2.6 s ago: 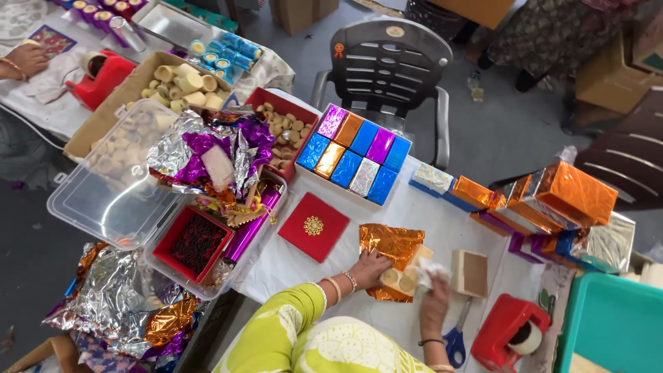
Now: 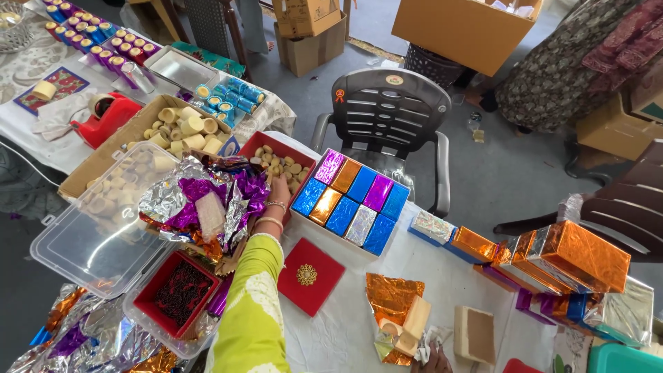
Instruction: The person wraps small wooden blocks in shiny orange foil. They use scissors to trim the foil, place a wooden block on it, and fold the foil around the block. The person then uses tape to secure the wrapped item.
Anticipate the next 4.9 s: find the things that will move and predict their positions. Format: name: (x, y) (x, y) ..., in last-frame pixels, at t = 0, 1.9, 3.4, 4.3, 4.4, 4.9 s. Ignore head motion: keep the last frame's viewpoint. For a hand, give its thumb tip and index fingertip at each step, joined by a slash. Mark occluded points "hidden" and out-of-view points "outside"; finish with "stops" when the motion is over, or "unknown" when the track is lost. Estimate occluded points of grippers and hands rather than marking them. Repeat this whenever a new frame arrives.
wooden block with two round holes: (397, 336) (397, 336) (397, 336) (412, 333) (414, 333) (405, 328)
white wiping cloth: (430, 345) hidden (396, 354) (463, 363) stops
left hand: (286, 177)/(287, 179) (287, 165)/(285, 167) (398, 333)/(391, 334) (412, 333)/(408, 321) (410, 331)/(404, 323) (399, 306)/(397, 303)

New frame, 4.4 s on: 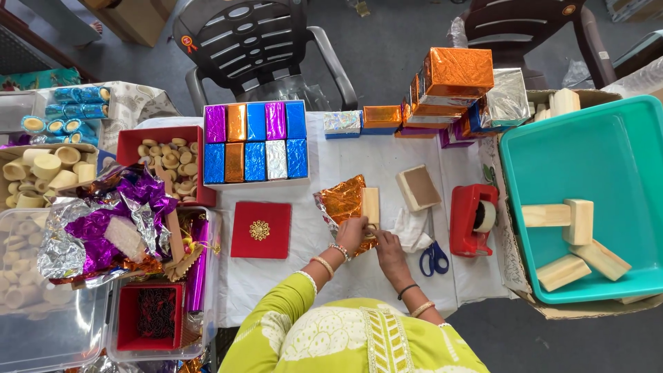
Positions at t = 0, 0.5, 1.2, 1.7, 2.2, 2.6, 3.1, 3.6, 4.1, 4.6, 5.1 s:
orange and silver foil sheet: (343, 207) (343, 207) (343, 207) (343, 207) (343, 207) (343, 207) (343, 207) (349, 223) (353, 229) stops
wooden block with two round holes: (369, 230) (361, 230) (365, 228) (361, 232) (356, 231) (354, 232) (357, 238) hidden hidden hidden hidden
plain wooden block lid: (371, 204) (371, 204) (371, 204) (371, 204) (360, 209) (360, 221) (356, 230) (367, 223) (347, 216) (347, 220) (350, 221)
left hand: (370, 230)/(363, 227) (352, 216)/(350, 214) (355, 240)/(355, 230) (347, 243)/(348, 224) (349, 242)/(343, 213) (348, 242)/(345, 210) (346, 244)/(347, 217) (331, 251)/(339, 240) (326, 248)/(335, 239) (325, 250)/(333, 236) (328, 252)/(325, 218)
right hand: (378, 248)/(373, 229) (378, 247)/(373, 231) (377, 248)/(372, 230) (375, 229)/(378, 219) (364, 223)/(368, 197) (367, 234)/(361, 210) (367, 243)/(358, 220) (374, 239)/(373, 216) (356, 230)/(352, 207) (356, 232)/(352, 211) (358, 233)/(355, 212)

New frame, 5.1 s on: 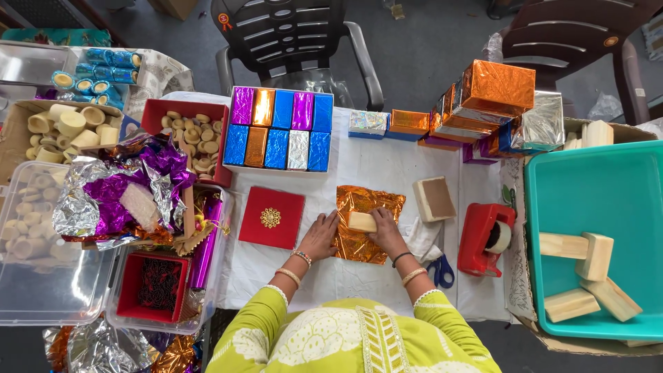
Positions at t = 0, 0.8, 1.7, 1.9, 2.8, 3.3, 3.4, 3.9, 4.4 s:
orange and silver foil sheet: (367, 232) (366, 230) (367, 211) stops
left hand: (336, 250)/(337, 216) (334, 263)/(347, 246) (348, 225)/(345, 218) (346, 222)/(344, 215) (345, 215)/(339, 212) (350, 227)/(354, 219) (356, 231)/(362, 221) stops
right hand: (369, 235)/(369, 214) (377, 268)/(373, 253) (388, 229)/(391, 229) (387, 227)/(391, 228) (377, 218)/(381, 213) (374, 218)/(379, 216) (374, 219)/(378, 215) (373, 209)/(374, 210) (371, 209)/(374, 210)

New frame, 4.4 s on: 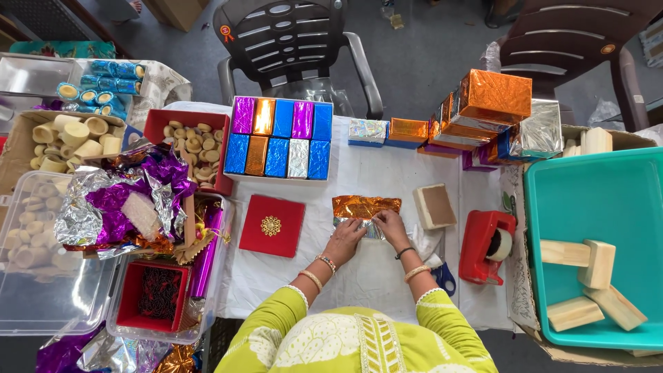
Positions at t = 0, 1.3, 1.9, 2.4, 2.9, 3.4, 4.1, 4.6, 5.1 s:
orange and silver foil sheet: (367, 214) (367, 217) (369, 212) (370, 215) (375, 217) (373, 218) (373, 218) (372, 220) (374, 227)
left hand: (356, 237)/(364, 230) (355, 239)/(367, 222) (355, 237)/(369, 220) (356, 237)/(371, 221) (359, 240)/(373, 224) (362, 240)/(374, 222) (360, 239)/(368, 221) (354, 209)/(357, 201) (358, 228)/(363, 224)
right hand: (373, 217)/(376, 217) (393, 225)/(391, 223) (389, 229)/(391, 231) (393, 228)/(393, 229) (401, 222)/(396, 225) (390, 231)/(392, 231) (371, 246)/(373, 222) stops

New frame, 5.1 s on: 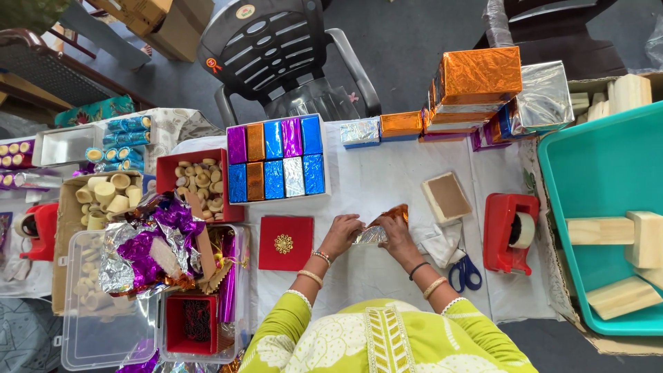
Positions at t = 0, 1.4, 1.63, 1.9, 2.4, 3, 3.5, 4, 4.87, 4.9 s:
left hand: (359, 232)/(363, 228) (362, 236)/(368, 234) (362, 236)/(368, 234) (361, 236)/(368, 234) (360, 240)/(366, 235) (361, 249)/(365, 237) stops
right hand: (380, 248)/(377, 223) (387, 232)/(385, 228) (389, 238)/(387, 232) (392, 236)/(386, 233) (383, 248)/(376, 234) (387, 245)/(379, 237) (389, 248)/(386, 238) (402, 220)/(396, 217) (386, 247)/(379, 237) (385, 246)/(379, 237)

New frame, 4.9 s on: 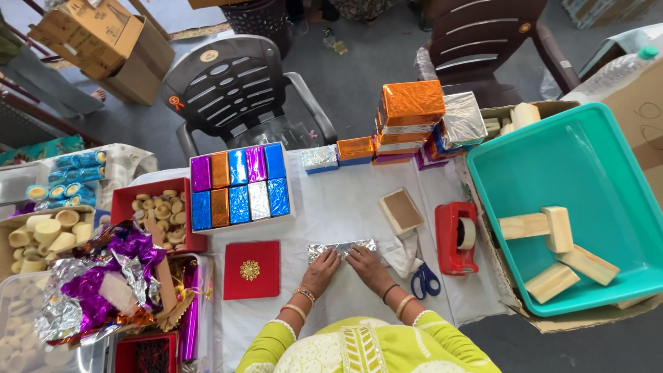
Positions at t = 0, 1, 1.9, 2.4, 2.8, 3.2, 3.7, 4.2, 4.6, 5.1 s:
left hand: (332, 267)/(339, 255) (313, 249)/(318, 241) (326, 255)/(329, 241) (326, 261)/(328, 257) (328, 262)/(337, 249) stops
right hand: (353, 264)/(347, 255) (348, 260)/(343, 251) (348, 260)/(340, 243) (349, 260)/(342, 251) (350, 262)/(342, 253) (381, 267)/(378, 262) (467, 256)/(469, 254) (462, 257)/(463, 256) (462, 263)/(471, 259) (466, 270)/(471, 270)

